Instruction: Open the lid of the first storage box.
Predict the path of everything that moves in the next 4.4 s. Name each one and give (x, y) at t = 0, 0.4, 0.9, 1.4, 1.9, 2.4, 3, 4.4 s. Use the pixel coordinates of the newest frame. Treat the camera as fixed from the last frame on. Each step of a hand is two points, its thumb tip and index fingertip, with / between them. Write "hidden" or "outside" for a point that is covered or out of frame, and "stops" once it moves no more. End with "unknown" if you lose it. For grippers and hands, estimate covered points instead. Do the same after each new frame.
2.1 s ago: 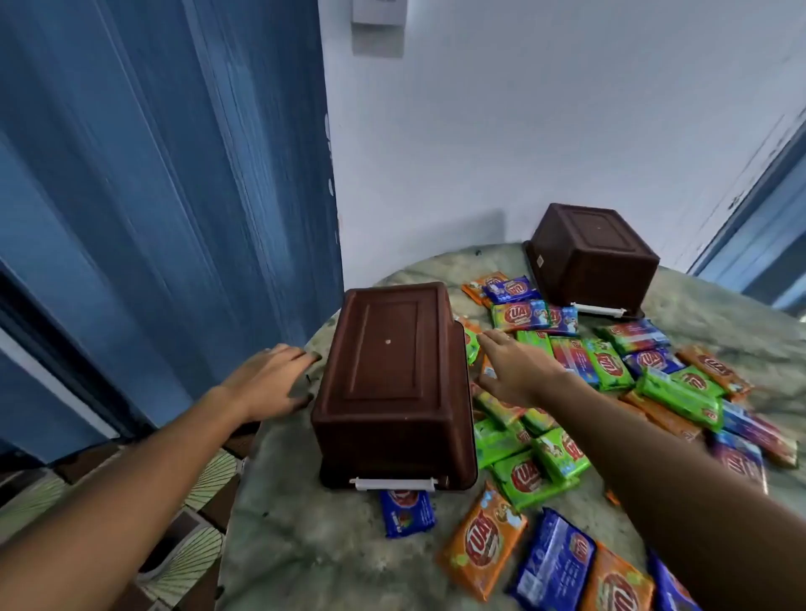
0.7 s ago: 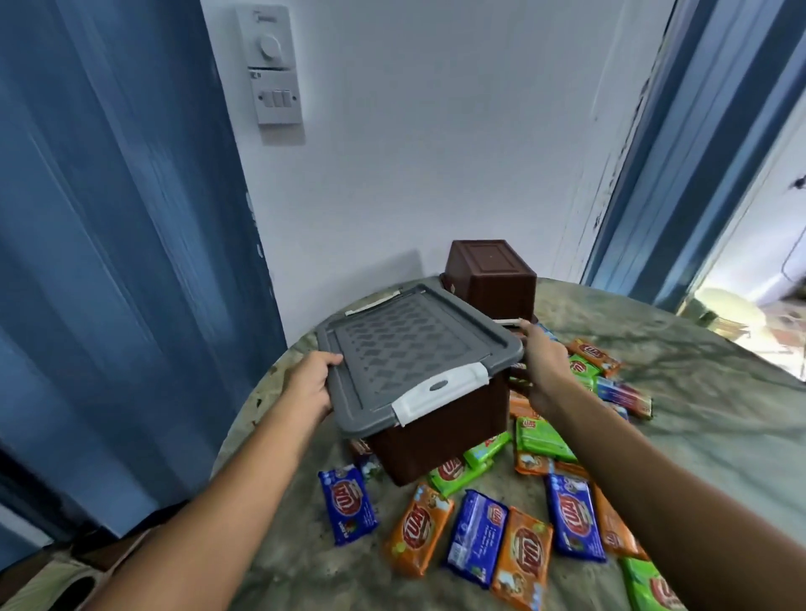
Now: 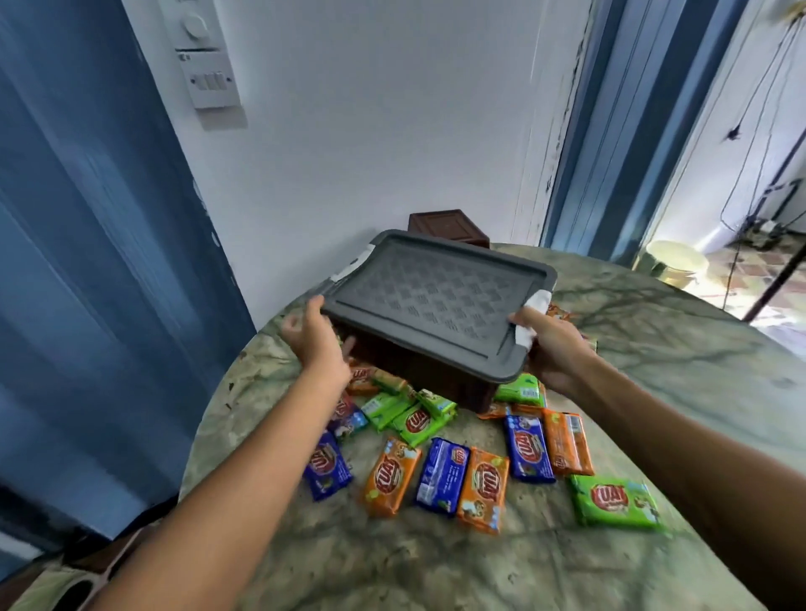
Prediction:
brown storage box with white latches: (435, 346) (514, 412) outside outside outside outside outside outside
gray plastic box lid: (438, 300) (539, 374) outside outside outside outside outside outside
left hand: (325, 298)/(317, 308) (408, 349)/(405, 363) outside outside outside outside outside outside
right hand: (504, 321)/(500, 321) (626, 386)/(607, 384) outside/(782, 594) outside outside outside outside (399, 578)/(390, 508)

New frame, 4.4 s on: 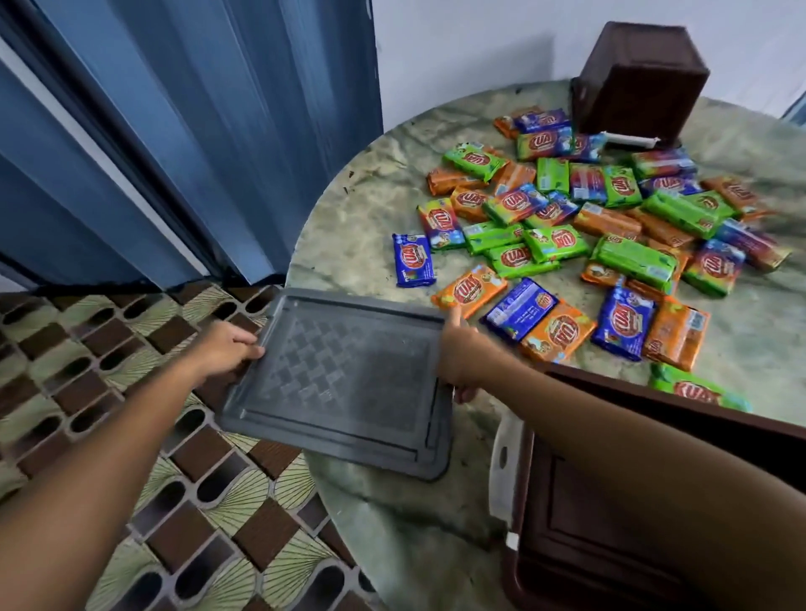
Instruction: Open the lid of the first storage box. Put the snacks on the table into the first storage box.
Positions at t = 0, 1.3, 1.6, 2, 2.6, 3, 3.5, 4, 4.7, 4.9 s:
gray plastic box lid: (343, 378) (376, 399) stops
blue snack packet: (625, 322) (625, 322) (624, 328) (650, 296) (604, 469) (598, 489) (571, 473) stops
green snack packet: (699, 392) (699, 392) (687, 398) (763, 376) (707, 510) (665, 503) (685, 504) stops
blue snack packet with white text: (520, 310) (520, 310) (520, 310) (520, 310) (520, 310) (520, 310) (521, 315) (524, 311) (634, 406) (593, 503)
orange snack packet: (559, 333) (559, 333) (559, 333) (559, 333) (559, 333) (559, 333) (554, 340) (553, 355) (718, 448) (678, 550)
left hand: (263, 351)/(257, 345) (650, 329)/(638, 288) (647, 362)/(630, 295) (654, 331)/(664, 246) (579, 484)/(622, 454) (595, 498)/(624, 469) (534, 306)/(542, 299) (544, 325)/(534, 294) (686, 470)/(684, 391) (622, 560)/(632, 497)
right hand: (450, 359)/(461, 310) (724, 391)/(721, 357) (687, 416)/(680, 354) (766, 402)/(762, 352) (723, 532)/(708, 487) (681, 499)/(666, 483) (592, 326)/(560, 309) (588, 368)/(574, 322) (778, 492)/(777, 427) (742, 597)/(729, 525)

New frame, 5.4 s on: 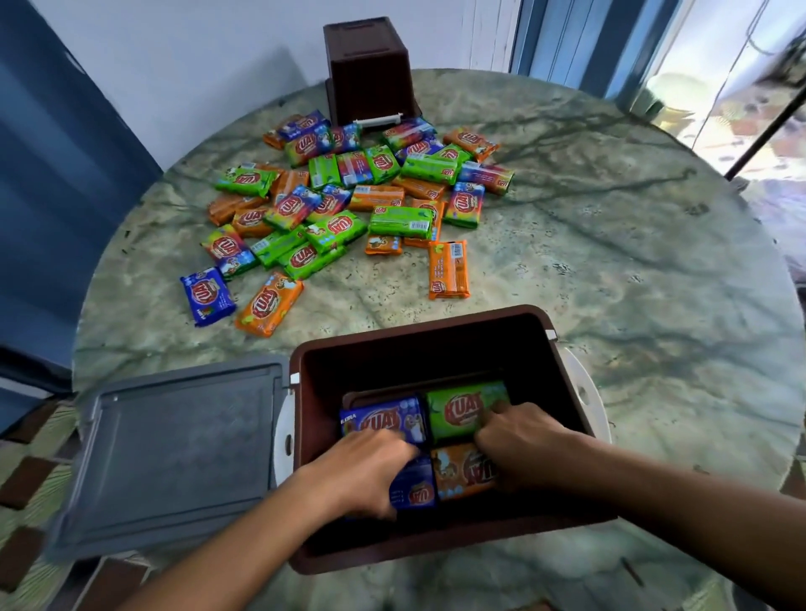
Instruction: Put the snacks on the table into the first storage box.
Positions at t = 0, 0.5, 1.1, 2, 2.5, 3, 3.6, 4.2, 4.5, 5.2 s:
brown storage box with white latches: (443, 435) (443, 435) (443, 436) (457, 351) stops
blue snack packet: (382, 422) (388, 418) (403, 350) (403, 350) (403, 350) (403, 350) (403, 350) hidden hidden hidden
green snack packet: (467, 409) (456, 409) (481, 335) (481, 335) (481, 335) (481, 335) (481, 335) hidden hidden hidden
blue snack packet with white text: (409, 484) (411, 395) stops
orange snack packet: (466, 469) (487, 385) stops
green snack packet with barcode: (402, 222) (402, 222) (402, 222) (402, 222) (412, 225) (407, 243) (424, 299) (421, 339) (404, 336) (404, 336)
rainbow snack packet: (465, 204) (465, 204) (465, 204) (465, 204) (462, 204) (476, 241) (493, 272) (471, 334) (484, 332) (484, 332)
orange snack packet: (384, 244) (384, 244) (384, 244) (384, 244) (384, 244) (384, 244) (384, 244) (384, 244) (384, 244) (396, 223)
left hand: (395, 512)/(412, 461) (391, 473)/(406, 421) (411, 402)/(428, 332) (407, 269)/(424, 264) (394, 230)/(410, 195) (408, 255)/(404, 223) (417, 327)/(415, 281) (437, 356)/(432, 328) (411, 197)/(408, 189) (396, 241)/(390, 203)
right hand: (489, 464)/(488, 439) (479, 444)/(451, 396) (444, 397)/(421, 349) (497, 256)/(482, 256) (490, 202)/(461, 192) (492, 234)/(479, 215) (510, 288)/(501, 247) (472, 318)/(465, 299) (461, 184)/(425, 164) (464, 265)/(435, 242)

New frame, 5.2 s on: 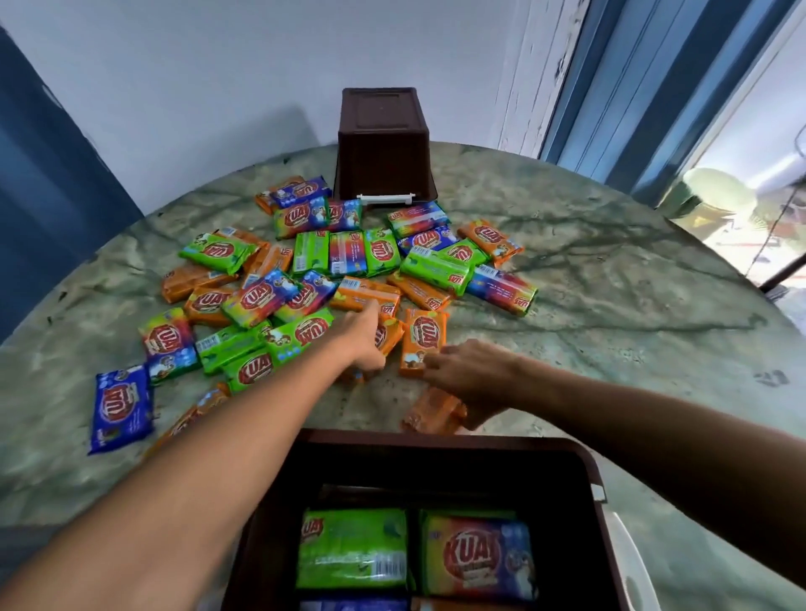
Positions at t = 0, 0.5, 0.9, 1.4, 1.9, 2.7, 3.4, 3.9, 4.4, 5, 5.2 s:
green snack packet with barcode: (353, 548) (353, 548) (353, 548) (380, 540) (387, 502) (367, 482) (368, 466) (369, 458) (371, 453) (375, 449) (378, 446)
rainbow snack packet: (477, 556) (477, 556) (477, 556) (447, 545) (446, 519) (450, 499) (458, 482) (457, 479) (454, 477) (453, 470) (459, 470)
orange snack packet: (382, 340) (373, 502) outside outside outside outside (393, 581) (388, 555) (394, 541) (396, 530) (396, 524)
orange snack packet with barcode: (436, 411) (480, 508) outside outside outside outside (453, 591) (449, 566) (447, 553) (457, 543) (464, 540)
left hand: (377, 366)/(378, 311) (324, 571)/(402, 466) outside (358, 583)/(390, 514) (384, 570)/(385, 507) (367, 549)/(402, 484) outside/(412, 515) outside/(407, 508) outside/(399, 493) outside/(378, 483) outside/(378, 488)
right hand: (459, 418)/(427, 376) (500, 575)/(484, 462) outside/(463, 579) (455, 559)/(456, 518) (476, 542)/(458, 488) (462, 559)/(463, 481) outside/(479, 550) outside/(440, 506) outside/(434, 509) (464, 548)/(494, 485) (476, 572)/(478, 512)

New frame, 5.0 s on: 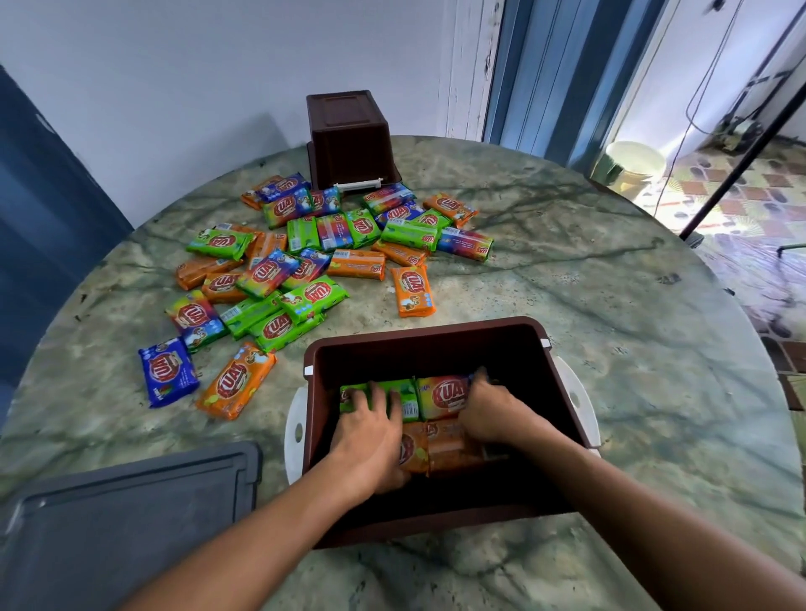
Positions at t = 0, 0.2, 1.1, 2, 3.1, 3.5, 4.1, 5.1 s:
brown storage box with white latches: (438, 428) (438, 428) (439, 419) (369, 384) (362, 387) stops
green snack packet with barcode: (379, 399) (381, 397) (347, 411) (347, 411) (347, 411) hidden hidden hidden
rainbow snack packet: (447, 396) (452, 393) (418, 392) (418, 392) (418, 392) hidden hidden hidden
orange snack packet: (408, 450) (407, 447) (345, 444) stops
orange snack packet with barcode: (458, 445) (464, 441) (429, 433) stops
green snack packet: (314, 296) (314, 296) (314, 296) (314, 296) (316, 325) (320, 363) (301, 369) (301, 369)
orange snack packet: (412, 290) (412, 290) (412, 290) (412, 290) (384, 327) (386, 365) (377, 352) (377, 352)
orange snack packet: (236, 380) (236, 380) (236, 380) (236, 380) (236, 380) (236, 380) (236, 380) (202, 280)
green snack packet: (283, 328) (283, 328) (283, 328) (283, 328) (283, 328) (283, 328) (283, 328) (291, 266)
left hand: (404, 472)/(394, 381) (408, 479)/(394, 385) (357, 357)/(354, 320) (291, 294)/(292, 291) (314, 350)/(315, 301) (300, 379)/(309, 353) (270, 285)/(278, 281) (216, 309)/(206, 264)
right hand: (463, 407)/(479, 370) (474, 414)/(470, 385) (478, 350)/(463, 324) (371, 300)/(369, 301) (389, 347)/(368, 298) (405, 369)/(388, 335) (304, 286)/(311, 291) (314, 282)/(310, 244)

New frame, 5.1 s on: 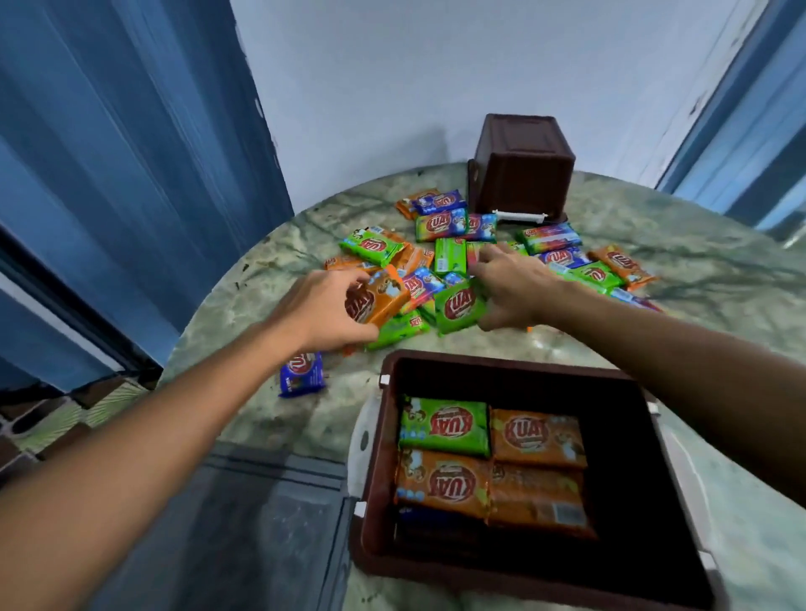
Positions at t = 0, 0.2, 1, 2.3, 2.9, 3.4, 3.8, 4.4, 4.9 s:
orange snack packet: (374, 300) (458, 353) (471, 485) (463, 479) (454, 480) (451, 481) (452, 478) (445, 476) (445, 476)
green snack packet: (461, 305) (531, 334) (523, 490) (510, 490) (535, 493) (518, 494) (539, 490) (535, 484) hidden
left hand: (379, 334)/(374, 280) (446, 398)/(453, 325) (467, 521)/(507, 427) (441, 465)/(474, 405) (432, 495)/(481, 405) (455, 510)/(482, 405) (454, 502)/(479, 402) (426, 397)/(436, 395) (325, 319)/(359, 301)
right hand: (473, 325)/(475, 280) (540, 372)/(536, 301) (542, 504)/(526, 447) (520, 506)/(517, 457) (540, 466)/(545, 424) (510, 480)/(502, 412) (510, 446)/(497, 402) (464, 383)/(466, 390) (405, 296)/(386, 276)

